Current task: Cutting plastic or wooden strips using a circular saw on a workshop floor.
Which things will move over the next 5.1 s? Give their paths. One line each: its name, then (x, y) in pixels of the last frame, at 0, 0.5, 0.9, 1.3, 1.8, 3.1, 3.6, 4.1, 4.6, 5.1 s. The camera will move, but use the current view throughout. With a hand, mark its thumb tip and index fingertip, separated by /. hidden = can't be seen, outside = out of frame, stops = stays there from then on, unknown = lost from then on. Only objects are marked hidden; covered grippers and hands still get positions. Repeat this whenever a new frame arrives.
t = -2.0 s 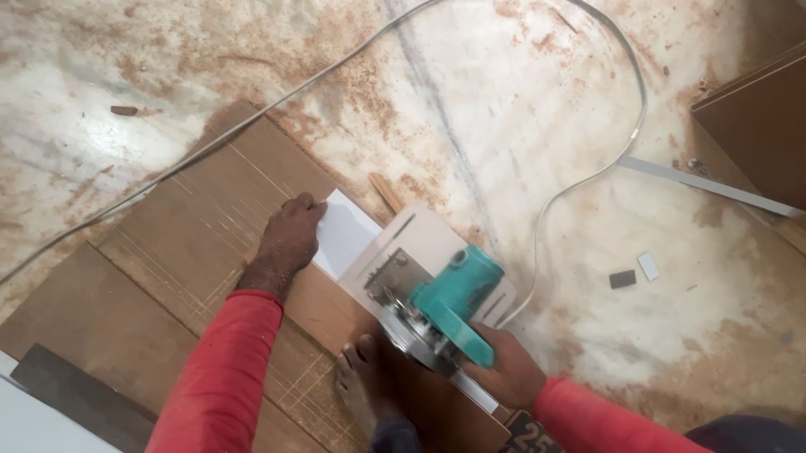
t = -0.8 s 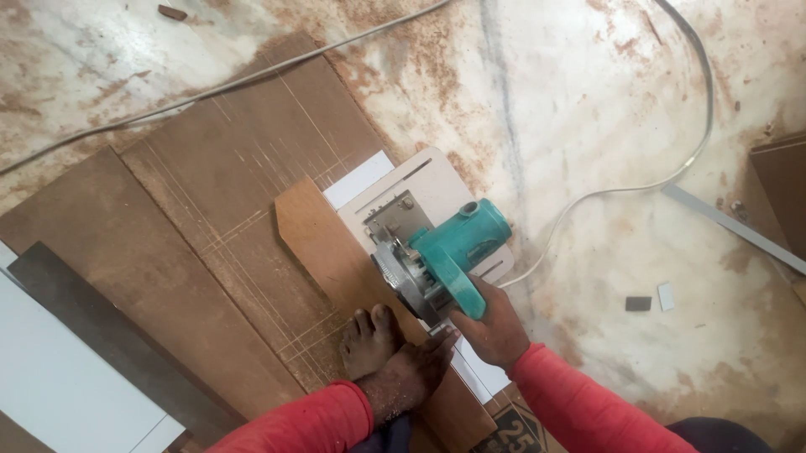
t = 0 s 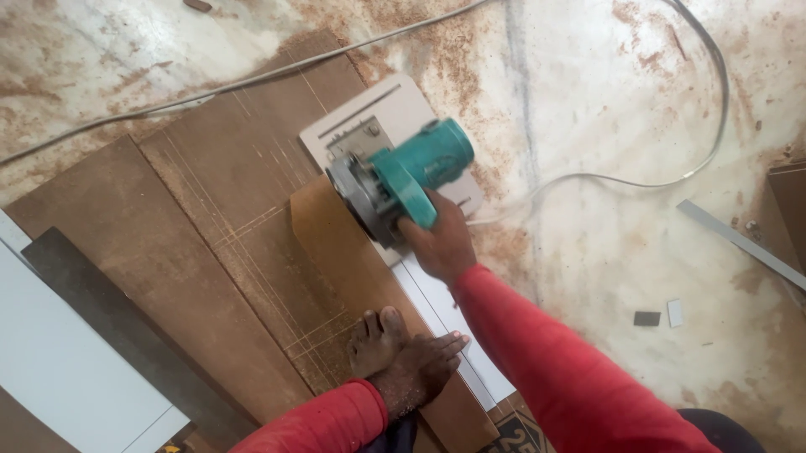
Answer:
teal circular saw: (394, 174) (387, 159) (501, 128) (515, 160) (515, 160) (515, 160) (515, 160) (514, 150) (569, 313) (560, 416)
white laminate sheet: (443, 308) (416, 282) (416, 282) (416, 282) (416, 282) (415, 266) (422, 279) (419, 280) (420, 281) (427, 287)
narrow white strip: (435, 327) (422, 311) (411, 292) (409, 293) (333, 303) (153, 307) stops
left hand: (450, 371)/(453, 360) (440, 361)/(453, 353) (381, 237)/(356, 167) (352, 202)/(346, 166) (265, 228)/(288, 234) (393, 273)/(408, 225) (417, 283)/(434, 236) (413, 292)/(429, 231) (413, 296)/(428, 225) (415, 295)/(419, 220)
right hand: (403, 220)/(404, 196) (437, 153)/(434, 157) (549, 177)/(543, 172) (541, 239)/(501, 235) (360, 345)/(356, 331) (446, 317)/(467, 283) (448, 313)/(470, 282) (543, 199)/(538, 190) (637, 307)/(641, 288) outside

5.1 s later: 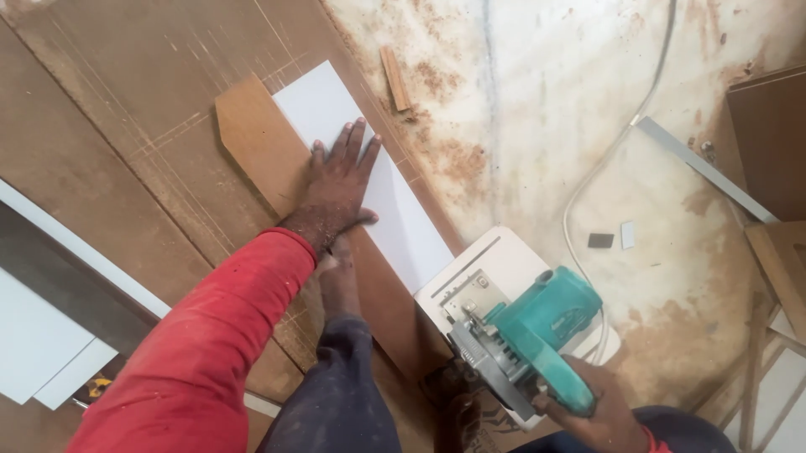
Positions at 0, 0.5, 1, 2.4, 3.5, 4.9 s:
teal circular saw: (519, 327) (500, 334) (493, 316) (423, 193) (377, 159) (480, 22)
white laminate sheet: (380, 204) (381, 199) (383, 199) (328, 111) (440, 286) (390, 190)
narrow white strip: hidden hidden hidden (438, 310) (432, 314) (374, 214)
left hand: (374, 221)/(375, 136) (372, 220)/(376, 135) (362, 209)/(374, 135) (257, 134)/(291, 76) (403, 310)/(418, 287) (331, 147)/(283, 58)
right hand: (540, 404)/(537, 379) (530, 414)/(529, 367) (518, 397)/(515, 347) (443, 268)/(441, 223) (413, 231)/(407, 188) (520, 96)/(512, 96)

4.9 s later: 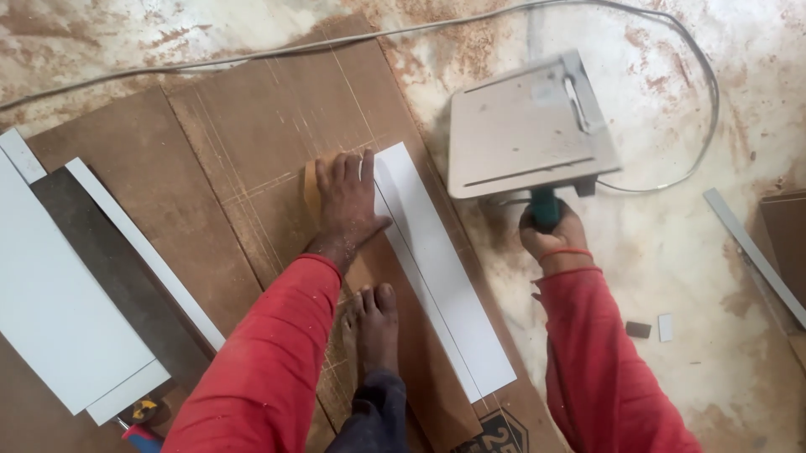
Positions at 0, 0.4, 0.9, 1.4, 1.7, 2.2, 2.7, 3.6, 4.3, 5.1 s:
teal circular saw: (529, 136) (540, 169) (540, 169) (540, 169) (540, 169) (540, 169) (555, 149) (537, 401) (521, 399) (476, 271)
white laminate sheet: (446, 267) (446, 267) (446, 267) (425, 272) (411, 272) (426, 274) (428, 263) (420, 254) (423, 254) (405, 202)
narrow white strip: (421, 283) (417, 280) (312, 206) (131, 286) (173, 296) stops
left hand: (390, 220)/(366, 148) (374, 180)/(374, 153) (351, 247)/(359, 243) (191, 330)/(174, 329) (318, 281)/(303, 259) (395, 249)/(406, 210) (390, 223)/(380, 167) (362, 234)/(378, 171) (365, 235)/(375, 170) (368, 240)/(372, 170)
right hand: (558, 195)/(551, 194) (467, 310)/(460, 302) (370, 315)/(374, 280) (443, 332)/(463, 308) (443, 335)/(462, 311) (569, 262)/(528, 250) (596, 207)/(592, 206) outside/(560, 439) outside/(545, 440) (489, 343)/(498, 299)

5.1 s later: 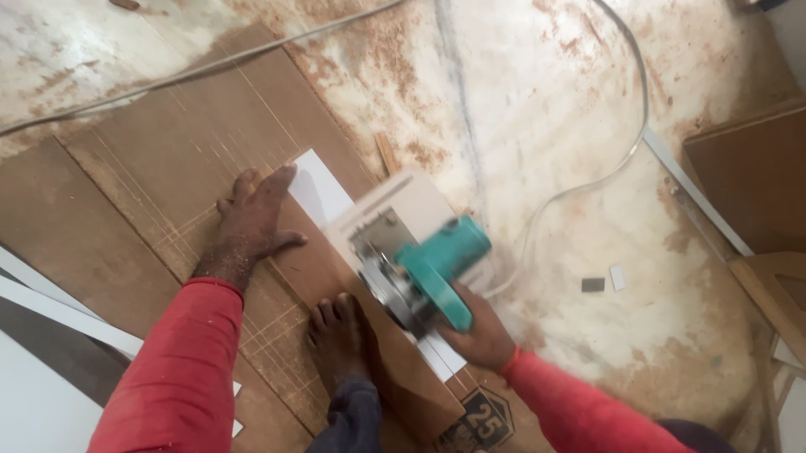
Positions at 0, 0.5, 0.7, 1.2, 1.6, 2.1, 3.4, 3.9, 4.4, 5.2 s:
teal circular saw: (409, 258) (410, 244) (410, 241) (404, 245) (342, 184) (308, 135) (405, 140) stops
white laminate sheet: (330, 199) (315, 180) (315, 180) (317, 180) (419, 315) (370, 266) (370, 266) (370, 266) (348, 267) (358, 280)
narrow white strip: hidden (438, 351) (438, 351) (444, 366) (400, 323) (373, 290) (318, 282) (189, 276) (40, 359) (27, 303)
left hand: (303, 244)/(293, 170) (307, 272)/(299, 264) (423, 423)/(427, 388) (413, 380)/(438, 359) (412, 382)/(436, 357) (410, 385)/(433, 357) (273, 189)/(263, 166) (255, 260)/(247, 239) (94, 352)/(50, 360) (327, 277)/(338, 217)
right hand: (440, 325)/(443, 279) (426, 312)/(426, 270) (424, 312)/(422, 269) (434, 309)/(428, 272) (369, 237)/(363, 203) (325, 161)/(328, 141) (447, 272)/(436, 259) (309, 291)/(303, 278) (395, 314)/(410, 287) (518, 210)/(476, 205)

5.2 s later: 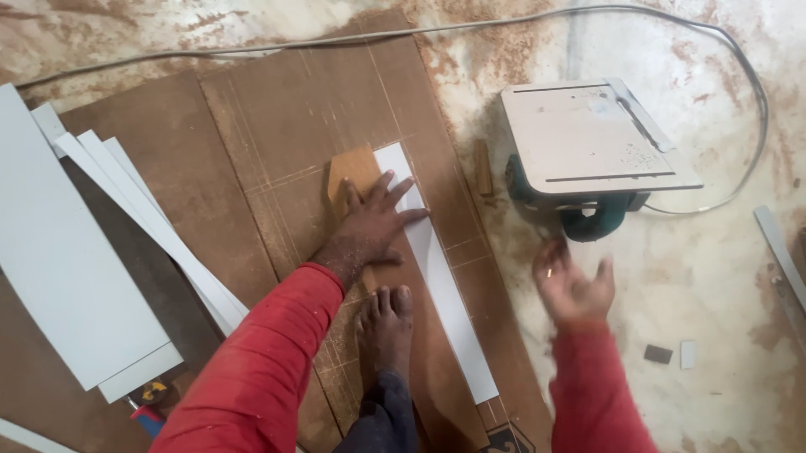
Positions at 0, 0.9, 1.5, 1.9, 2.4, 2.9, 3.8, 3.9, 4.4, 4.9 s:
teal circular saw: (592, 151) (604, 300) (556, 392) (533, 404) (527, 389) (497, 322) (489, 290) (489, 285) (457, 217) (454, 209)
white laminate sheet: (437, 274) (423, 276) (434, 251) (432, 246) (433, 243) (420, 217) (403, 194) (400, 190) (470, 337) (441, 262)
left hand: (401, 265)/(426, 212) (384, 263)/(402, 195) (400, 244)/(423, 173) (399, 242)/(423, 172) (402, 241)/(425, 171) (399, 236)/(419, 168) (389, 186)/(381, 146) (390, 186)/(382, 146) (373, 176)/(383, 156) (435, 316)/(442, 297)
right hand: (603, 252)/(560, 236) (620, 309)/(625, 294) outside/(577, 431) outside/(561, 452) outside/(555, 441) (528, 406)/(533, 368) (521, 365)/(522, 334) (520, 361)/(519, 331) (483, 279)/(485, 249) (476, 264)/(478, 239)

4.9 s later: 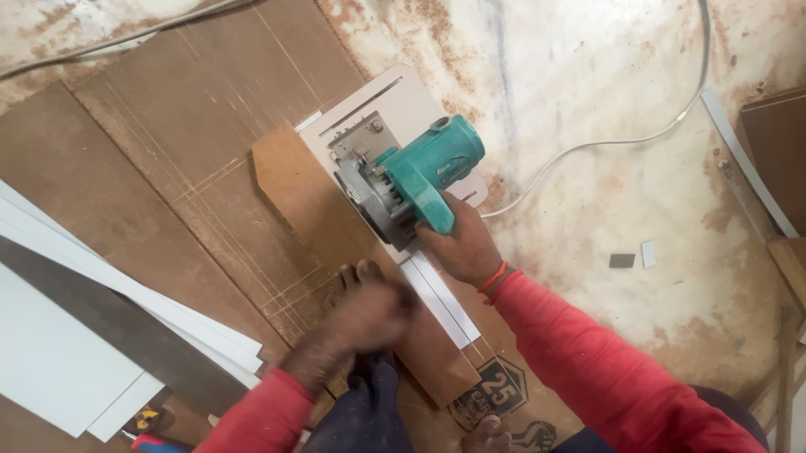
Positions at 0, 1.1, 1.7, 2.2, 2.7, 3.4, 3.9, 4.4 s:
teal circular saw: (401, 166) (336, 67) (495, 58) (494, 69) stops
narrow white strip: (63, 230) (63, 230) (63, 230) (63, 230) (63, 230) (63, 230) outside outside
narrow white strip: (113, 287) (113, 287) (113, 287) (113, 287) (113, 287) (113, 287) (86, 308) (64, 270)
narrow white strip: (120, 279) (120, 279) (120, 279) (120, 279) (120, 279) (120, 279) outside outside
narrow white strip: (432, 302) (385, 242) (382, 234) (382, 223) (335, 182) (118, 307) (131, 300) (120, 257)
left hand: (394, 290)/(398, 268) (409, 335)/(414, 291) (343, 182)/(326, 145) (330, 149)/(308, 91) (280, 164)/(277, 145) (153, 305)/(115, 314) (169, 313)/(131, 318) (135, 258)/(115, 247)
right hand: (421, 229)/(420, 201) (329, 105)/(336, 84) (528, 109)/(527, 106) (494, 208)/(476, 207) (415, 286)/(411, 276) (438, 273)/(454, 233) stops

